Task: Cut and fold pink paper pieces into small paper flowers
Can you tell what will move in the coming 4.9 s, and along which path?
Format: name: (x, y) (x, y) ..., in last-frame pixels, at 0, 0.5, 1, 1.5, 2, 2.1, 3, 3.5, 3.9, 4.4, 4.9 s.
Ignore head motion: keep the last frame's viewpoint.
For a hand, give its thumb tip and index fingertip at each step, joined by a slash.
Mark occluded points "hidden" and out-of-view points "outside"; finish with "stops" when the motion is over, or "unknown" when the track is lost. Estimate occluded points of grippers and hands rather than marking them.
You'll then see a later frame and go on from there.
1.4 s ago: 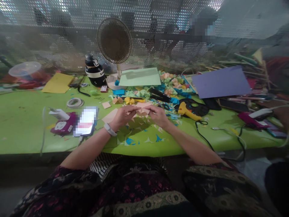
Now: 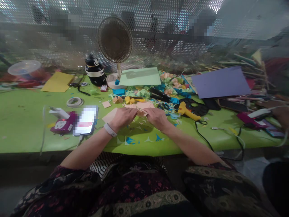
left hand: (136, 112)/(135, 113) (134, 112)/(137, 112) (136, 114)/(139, 113) (137, 114)/(137, 117) (138, 119)/(141, 111) (137, 121)/(141, 109) (139, 112)/(141, 112) (139, 109)/(138, 108) (139, 110)/(138, 107) (139, 110)/(138, 111) (139, 110)/(138, 107)
right hand: (146, 111)/(142, 111) (146, 112)/(142, 110) (145, 113)/(142, 112) (143, 115)/(140, 112) (142, 116)/(139, 115) (142, 119)/(137, 113) (142, 112)/(139, 115) (142, 109)/(142, 108) (143, 111)/(141, 109) stops

